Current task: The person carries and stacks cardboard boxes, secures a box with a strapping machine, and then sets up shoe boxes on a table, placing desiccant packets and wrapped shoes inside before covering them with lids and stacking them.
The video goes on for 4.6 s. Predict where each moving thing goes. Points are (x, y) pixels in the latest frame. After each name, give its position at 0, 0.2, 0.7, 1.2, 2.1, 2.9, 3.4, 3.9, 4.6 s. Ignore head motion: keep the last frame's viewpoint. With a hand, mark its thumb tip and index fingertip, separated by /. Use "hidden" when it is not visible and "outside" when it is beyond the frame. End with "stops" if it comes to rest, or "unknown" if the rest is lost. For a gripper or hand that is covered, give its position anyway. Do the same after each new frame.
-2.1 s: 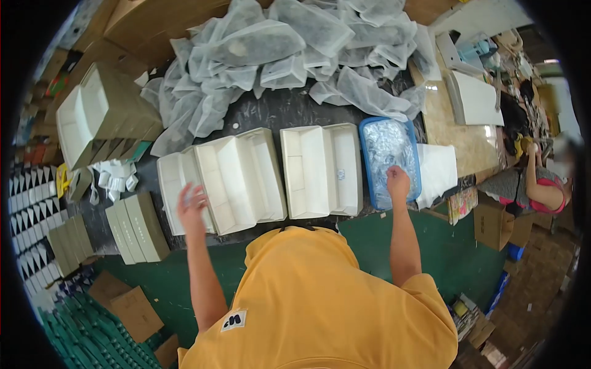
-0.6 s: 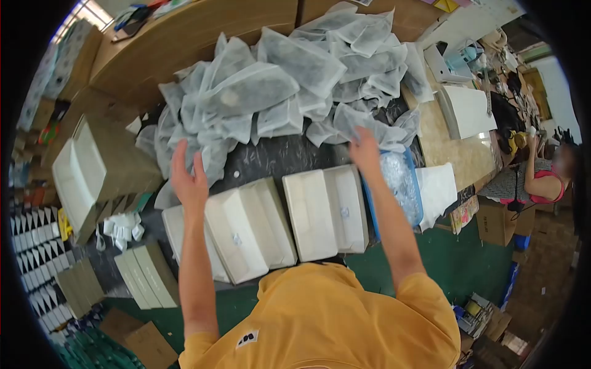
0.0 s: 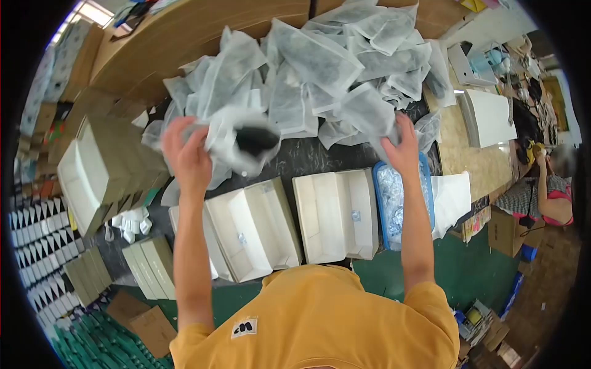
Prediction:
olive shoe box with hinged lid: (211, 251) (211, 251) (211, 251) (211, 251) (211, 251) (211, 251) (211, 251) (202, 243) (221, 233)
olive shoe box with hinged lid: (253, 229) (253, 229) (253, 229) (253, 229) (253, 229) (253, 229) (253, 229) (268, 234) (269, 232)
black shoe in white sleeve: (238, 138) (230, 203) (274, 220) (279, 222) (279, 222) (279, 222) (279, 222) hidden hidden
black shoe in white sleeve: (369, 113) (349, 171) hidden hidden hidden hidden hidden hidden hidden
black shoe in white sleeve: (340, 134) (340, 134) (340, 134) (372, 138) (367, 207) (367, 207) (367, 207) (367, 207) hidden
black shoe in white sleeve: (292, 109) (292, 109) (292, 109) (292, 109) (296, 106) (237, 254) (200, 246) (213, 240) hidden
black shoe in white sleeve: (427, 129) (427, 129) (427, 129) (427, 129) (421, 130) (361, 186) hidden hidden hidden
left hand: (201, 141)/(202, 124) (221, 216)/(227, 204) (284, 251)/(276, 231) (238, 100)/(224, 90) (297, 99)/(283, 86) (207, 263)/(218, 252) (211, 263)/(208, 247) (184, 262)/(177, 245) (235, 237)/(206, 229)
right hand: (384, 139)/(393, 120) (348, 188)/(351, 173) (331, 158)/(338, 160) (375, 144)/(376, 139) (405, 130)/(427, 129) (353, 208)/(346, 189) (194, 268)/(188, 256) (276, 229)/(288, 219) (353, 215)/(352, 212)

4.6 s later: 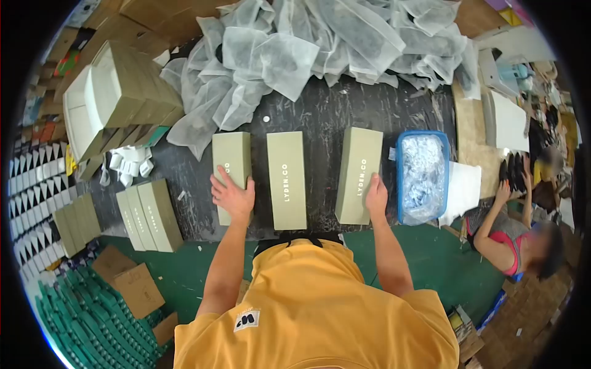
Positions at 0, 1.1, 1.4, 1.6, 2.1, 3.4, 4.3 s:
olive shoe box with hinged lid: (233, 175) (118, 232) stops
olive shoe box with hinged lid: (287, 180) (132, 229) stops
olive shoe box with hinged lid: (359, 175) (153, 224) stops
olive shoe box with hinged lid: hidden hidden hidden hidden (148, 124) (197, 188) (197, 188)
olive shoe box with hinged lid: hidden hidden hidden hidden (132, 128) (269, 182) (267, 178)
olive shoe box with hinged lid: (102, 94) (102, 94) (102, 94) (102, 93) (132, 110) (350, 176) (350, 176)
left hand: (248, 181)/(218, 168) (112, 237)/(117, 234) (110, 240)/(104, 238) (119, 257)/(112, 255) (109, 246)/(112, 222) (244, 204)/(225, 196) (281, 206)/(284, 196)
right hand: (376, 176)/(373, 175) (145, 242)/(153, 224) (99, 205)/(93, 187) (99, 102)/(108, 80) (133, 130)/(138, 111) (420, 193)/(426, 186) (384, 198)/(385, 193)

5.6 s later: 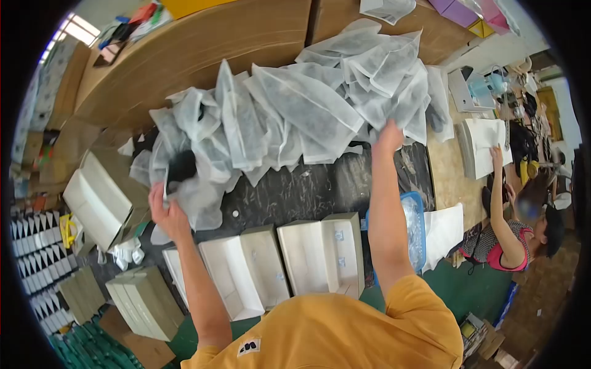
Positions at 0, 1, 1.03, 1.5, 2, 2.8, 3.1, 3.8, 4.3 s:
black shoe in white sleeve: (192, 187) (266, 259) (266, 262) stops
black shoe in white sleeve: hidden (419, 125) (419, 125) (399, 149) (392, 245) (355, 243) stops
black shoe in white sleeve: hidden (204, 202) (204, 202) (209, 177) (159, 259) hidden hidden hidden hidden
black shoe in white sleeve: hidden hidden hidden (411, 102) (411, 102) (411, 108) (407, 128) (306, 252) hidden
black shoe in white sleeve: (239, 115) (239, 115) (239, 115) (239, 115) (239, 115) (239, 115) (235, 98) (197, 315) (203, 298)
left hand: (174, 194)/(163, 184) (273, 288)/(260, 273) (270, 285)/(258, 270) (215, 202)/(205, 193) (199, 260)/(190, 246) (311, 224)/(309, 207) (246, 123)/(235, 121) (190, 320)/(198, 309) (218, 304)/(212, 289)
right hand: (386, 119)/(386, 116) (340, 206)/(343, 198) (365, 175)/(370, 167) (394, 166)/(390, 161) (395, 266)/(381, 256) (414, 124)/(420, 126) (405, 141)/(402, 139) (300, 283)/(301, 269) (198, 312)/(194, 296)

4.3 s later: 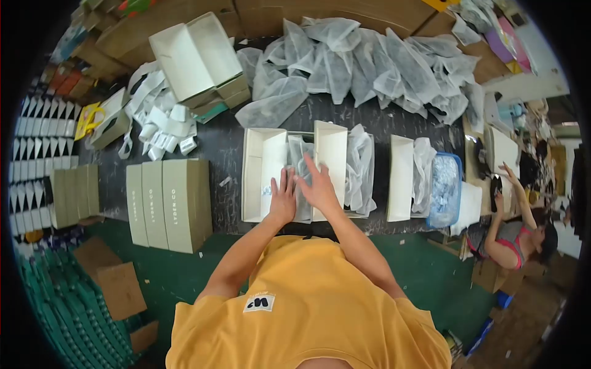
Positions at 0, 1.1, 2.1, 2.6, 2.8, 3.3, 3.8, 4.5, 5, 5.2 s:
olive shoe box with hinged lid: (275, 175) (310, 171) (117, 214) stops
olive shoe box with hinged lid: (342, 171) (342, 171) (137, 212) stops
olive shoe box with hinged lid: (411, 178) (394, 186) (165, 210) (171, 207) stops
olive shoe box with hinged lid: hidden hidden hidden hidden hidden (263, 180) (239, 194) (283, 185) stops
olive shoe box with hinged lid: hidden hidden hidden hidden hidden (281, 166) (298, 177) (343, 175) stops
olive shoe box with hinged lid: (196, 56) (196, 56) (196, 56) (196, 56) (210, 56) (297, 153) (338, 176) (399, 190) stops
small desiccant packet: hidden hidden hidden hidden hidden hidden hidden hidden (458, 198) (428, 200)
left hand: (297, 200)/(298, 180) (321, 179)/(294, 162) (111, 215)/(116, 215) (101, 231)/(89, 224) (120, 240)/(107, 229) (221, 213)/(203, 181) (278, 203)/(254, 191) (317, 207)/(308, 195) (354, 198)/(346, 180) (404, 200)/(400, 189)
right hand: (305, 179)/(314, 156) (409, 186)/(407, 186) (165, 240)/(167, 213) (209, 72)/(223, 56) (234, 63)/(242, 59) (318, 181)/(319, 170) (371, 204)/(366, 203) (437, 200)/(443, 193) (452, 198)/(454, 195) (436, 197)/(434, 192)

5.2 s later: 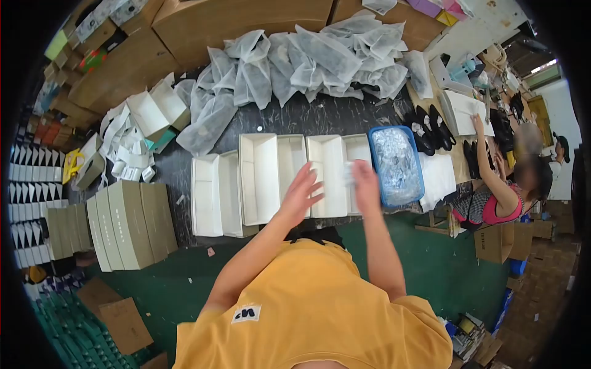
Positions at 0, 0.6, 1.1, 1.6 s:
small desiccant packet: hidden (283, 178) (239, 188) hidden
small desiccant packet: (350, 173) (372, 166) (373, 160) (396, 99)
left hand: (308, 176)/(308, 167) (286, 179)/(285, 168) (237, 185)/(238, 180) (236, 111)/(230, 110)
right hand: (359, 167)/(357, 163) (375, 166)/(370, 164) (370, 157)/(373, 155) (396, 104)/(399, 106)

